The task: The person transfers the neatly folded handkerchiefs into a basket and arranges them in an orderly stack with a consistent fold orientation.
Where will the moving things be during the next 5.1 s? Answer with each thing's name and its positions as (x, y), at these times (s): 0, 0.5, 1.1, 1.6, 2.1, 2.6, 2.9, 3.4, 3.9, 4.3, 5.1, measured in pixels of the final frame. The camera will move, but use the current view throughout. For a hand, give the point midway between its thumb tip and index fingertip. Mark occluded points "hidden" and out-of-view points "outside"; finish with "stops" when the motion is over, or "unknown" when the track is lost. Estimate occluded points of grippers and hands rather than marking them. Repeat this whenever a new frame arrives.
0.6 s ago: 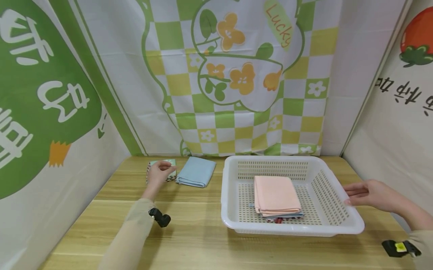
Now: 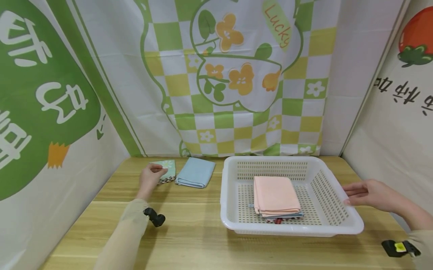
left hand: (160, 167) (156, 168) (150, 170) (147, 172) (145, 174) (145, 176) (146, 177) (147, 177) (146, 177) (145, 175) (144, 174)

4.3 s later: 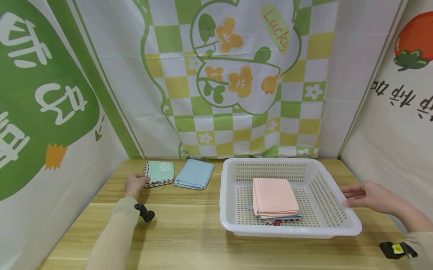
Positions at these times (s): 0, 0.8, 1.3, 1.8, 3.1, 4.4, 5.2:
mint green daisy handkerchief with checkered trim: (160, 173) (159, 174) (159, 174) (159, 173) (161, 168) (167, 165) (174, 163)
left hand: (144, 177) (142, 176) (143, 174) (144, 172) (147, 164) (153, 162) (160, 159)

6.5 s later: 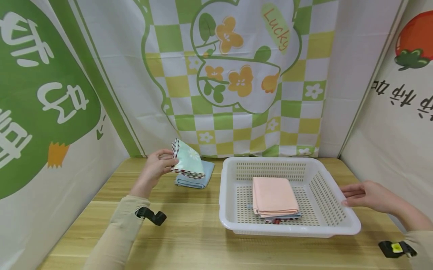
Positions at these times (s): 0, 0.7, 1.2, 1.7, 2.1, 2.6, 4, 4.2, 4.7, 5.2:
mint green daisy handkerchief with checkered trim: (187, 160) (196, 159) (203, 159) (211, 158) (218, 158) (224, 159) (242, 163) (244, 163) (251, 166) (257, 167)
left hand: (173, 156) (180, 156) (187, 156) (195, 156) (201, 156) (207, 156) (227, 158) (229, 159) (236, 160) (243, 162)

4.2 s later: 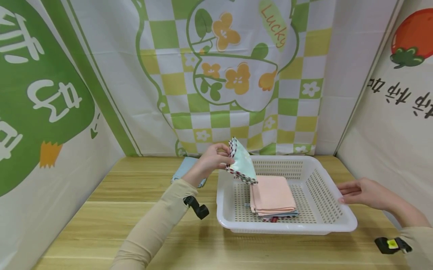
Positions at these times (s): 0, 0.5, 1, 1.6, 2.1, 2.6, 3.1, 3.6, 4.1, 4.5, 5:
mint green daisy handkerchief with checkered trim: (242, 162) (249, 164) (255, 166) (262, 169) (268, 171) (275, 173) (280, 174) (283, 181) (280, 183) stops
left hand: (226, 157) (234, 159) (240, 161) (248, 163) (254, 165) (260, 166) (265, 168) (268, 173) (264, 177) (262, 179) (258, 179)

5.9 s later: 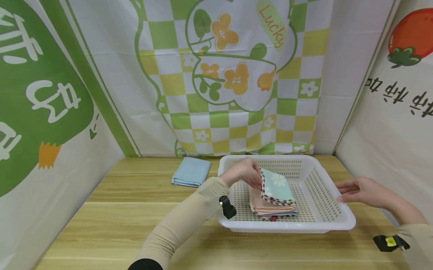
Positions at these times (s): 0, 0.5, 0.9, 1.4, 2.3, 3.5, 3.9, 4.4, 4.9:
left hand: (254, 180) (252, 176) (249, 170) (240, 164) (224, 161) (204, 161) (200, 161) (195, 160) (190, 162)

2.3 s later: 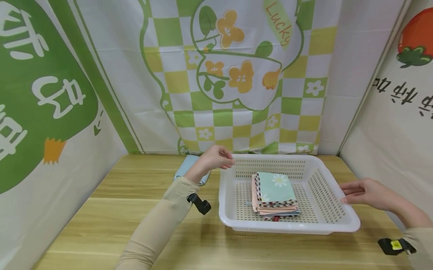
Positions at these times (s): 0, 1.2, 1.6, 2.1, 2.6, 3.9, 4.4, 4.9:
left hand: (227, 160) (207, 160) (203, 159) (198, 158) (193, 160) (184, 164) (181, 165) (178, 165)

